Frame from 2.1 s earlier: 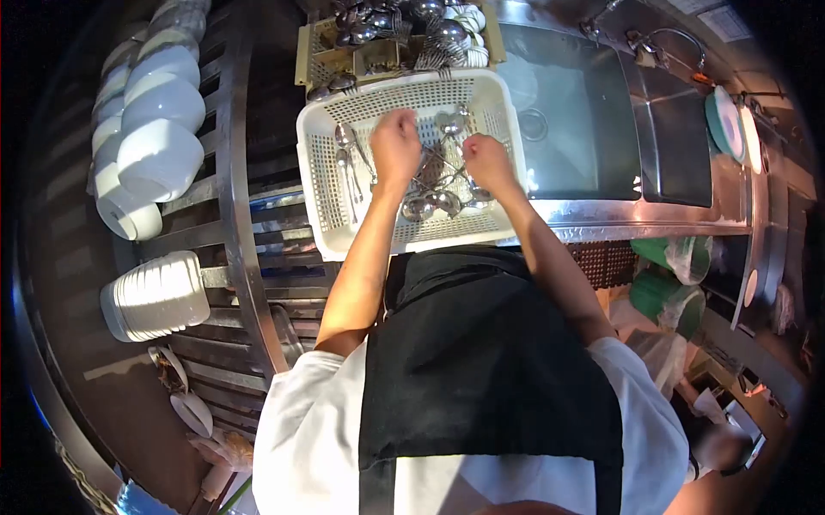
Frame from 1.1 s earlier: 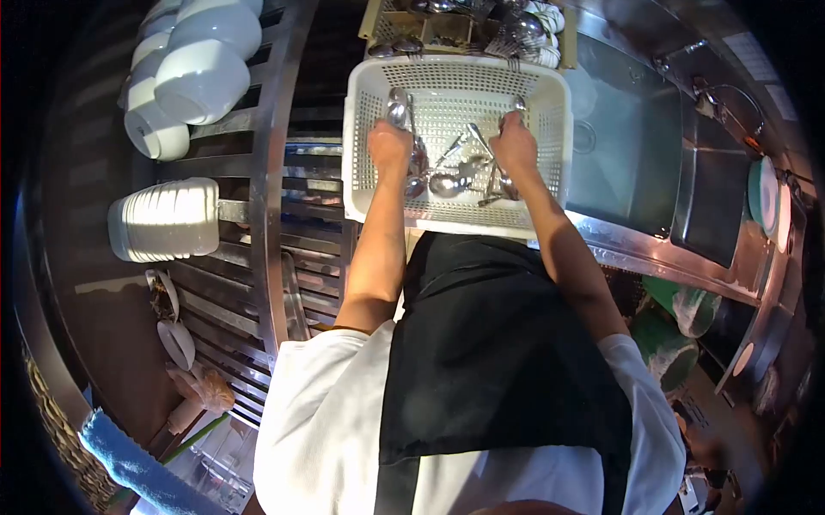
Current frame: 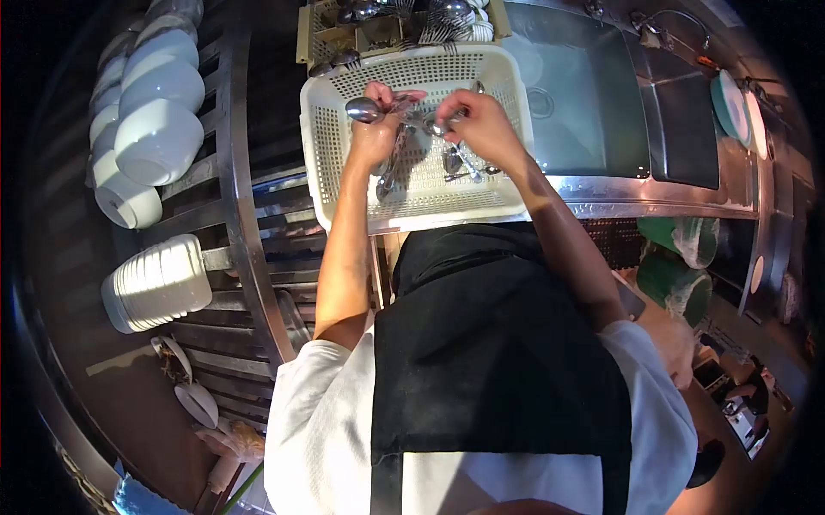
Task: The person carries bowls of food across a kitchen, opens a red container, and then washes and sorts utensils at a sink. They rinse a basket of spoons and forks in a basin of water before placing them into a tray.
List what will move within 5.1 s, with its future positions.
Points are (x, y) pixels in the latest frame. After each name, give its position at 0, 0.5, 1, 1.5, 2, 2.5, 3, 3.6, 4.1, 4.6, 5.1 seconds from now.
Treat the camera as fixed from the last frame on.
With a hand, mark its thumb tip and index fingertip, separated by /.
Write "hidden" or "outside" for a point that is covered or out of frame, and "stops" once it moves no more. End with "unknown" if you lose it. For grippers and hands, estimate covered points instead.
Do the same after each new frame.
bunch of large steel spoons: (384, 116) (346, 165) (361, 128) (323, 160) (282, 195) (544, 120) (546, 133) (367, 121) (379, 112) (299, 23) (320, 2)
left hand: (406, 101)/(393, 100) (343, 131)/(350, 129) (365, 105)/(361, 102) (328, 142)/(314, 136) (275, 164)/(280, 169) (442, 170)/(437, 155) (464, 159)/(478, 151) (378, 106)/(382, 101) (368, 89)/(379, 89) outside/(330, 1) outside
right hand: (446, 117)/(440, 115) (450, 155)/(443, 152) (397, 103)/(400, 94) (339, 121)/(334, 117) (402, 170)/(400, 167) (539, 124)/(530, 123) (553, 152)/(541, 146) (407, 137)/(394, 115) (433, 86)/(409, 93) (412, 68)/(383, 76) (522, 145)/(509, 149)

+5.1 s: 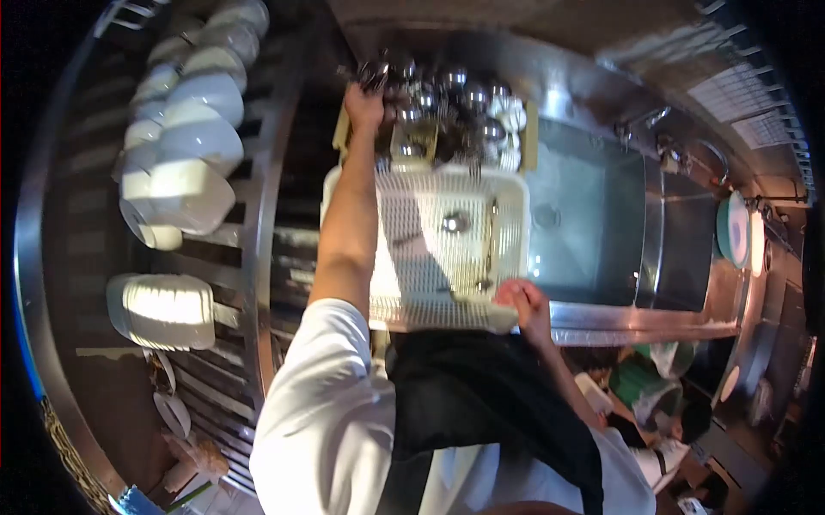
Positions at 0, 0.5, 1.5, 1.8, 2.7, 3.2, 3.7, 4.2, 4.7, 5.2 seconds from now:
round steel soup spoon: (445, 225) (427, 223) (409, 118) hidden hidden hidden hidden hidden hidden hidden
small steel teaspoon: (370, 236) (370, 236) (370, 236) (370, 236) (370, 236) (370, 236) (370, 236) (373, 226) (395, 260) (415, 222)
small steel teaspoon: (467, 287) (467, 287) (467, 287) (467, 287) (467, 287) (467, 287) (467, 287) (467, 287) (451, 279) (453, 208)
long slender steel utensil: (492, 232) (492, 232) (492, 232) (492, 232) (492, 232) (492, 232) (487, 220) (444, 215) (418, 258) (438, 243)
left hand: (381, 85)/(368, 81) (387, 205)/(383, 197) (404, 121)/(409, 94) (351, 138)/(348, 128) (402, 66)/(384, 44) (398, 72)/(392, 69) (405, 124)/(405, 107) (371, 242)/(367, 236) (398, 250)/(411, 263) (420, 215)/(441, 215)
right hand: (514, 287)/(502, 287) (443, 218)/(445, 211) (531, 269)/(524, 263) (512, 234)/(503, 228) (475, 272)/(476, 255) (478, 271)/(478, 254) (479, 259)/(477, 243) (459, 237)/(461, 230) (466, 279)/(461, 274) (465, 262)/(459, 244)

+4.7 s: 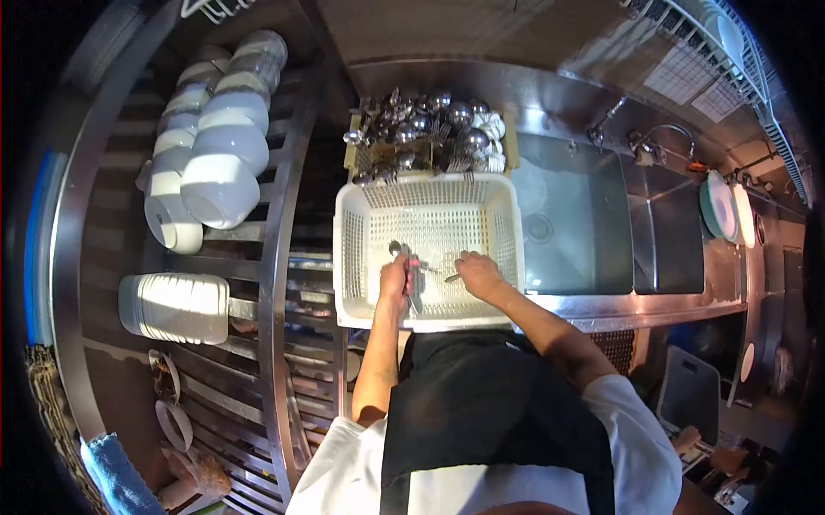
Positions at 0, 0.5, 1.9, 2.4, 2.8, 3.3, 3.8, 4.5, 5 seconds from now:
white perforated plastic basket: (429, 251) (429, 251) (380, 312) (297, 269) (300, 232) stops
yellow cutlery tray with utensils: (431, 136) (431, 136) (431, 136) (431, 136) (424, 142) (478, 226) (428, 360) (324, 424) (312, 431)
small steel teaspoon: (402, 264) (419, 216) hidden hidden hidden hidden hidden hidden hidden
small steel teaspoon: (455, 276) (449, 188) hidden hidden hidden hidden hidden hidden hidden
long slender steel utensil: (423, 268) (441, 244) hidden hidden hidden hidden hidden hidden hidden
left hand: (404, 251)/(417, 263) (423, 205)/(441, 207) (340, 394)/(326, 384) (304, 266)/(304, 262) (336, 168)/(333, 168) (402, 213)/(404, 222) (367, 417)/(374, 420) (323, 471)/(321, 462) (314, 479)/(315, 476)
right hand: (469, 274)/(464, 272) (465, 237)/(458, 221) (476, 265)/(460, 260) (509, 198)/(505, 194) (504, 142)/(504, 140) (558, 227)/(555, 220) (518, 292)/(508, 269) (308, 382)/(310, 377) (482, 359)/(477, 351)

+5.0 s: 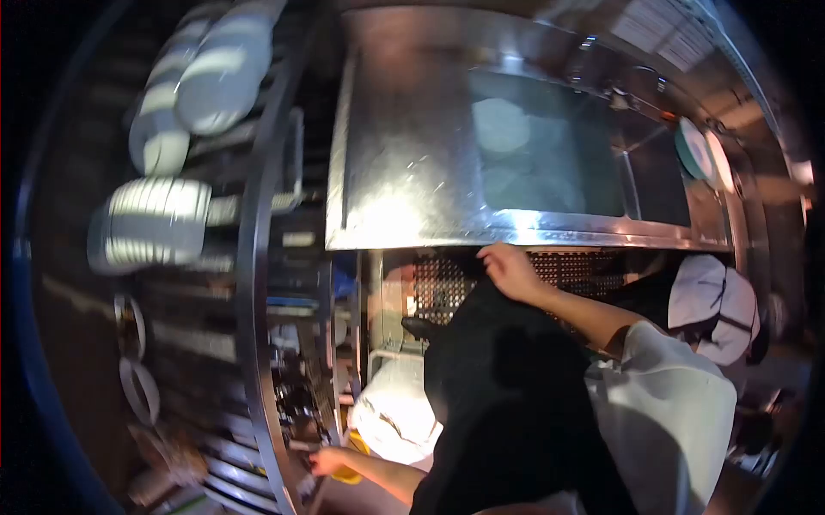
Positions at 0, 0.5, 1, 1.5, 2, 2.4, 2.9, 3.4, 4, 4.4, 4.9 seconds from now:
yellow cutlery tray with utensils: (299, 399) (290, 357) stops
left hand: (305, 453)/(306, 451) (413, 180)/(385, 172) (440, 151)/(424, 140) (394, 146)/(375, 143) (555, 113)/(542, 106) (397, 62)/(390, 65) (433, 62)/(429, 61) (549, 83)/(543, 76) (584, 111)/(581, 109) (508, 111)/(501, 107) (456, 78)/(452, 76)
right hand: (491, 262)/(485, 254) (578, 111)/(570, 109) (598, 61)/(591, 62) (619, 58)/(613, 58) (625, 116)/(621, 119) (610, 178)/(615, 178) (613, 173)/(612, 178) (617, 180)/(617, 175) (618, 167)/(622, 157) (608, 176)/(612, 173) (613, 180)/(613, 185)

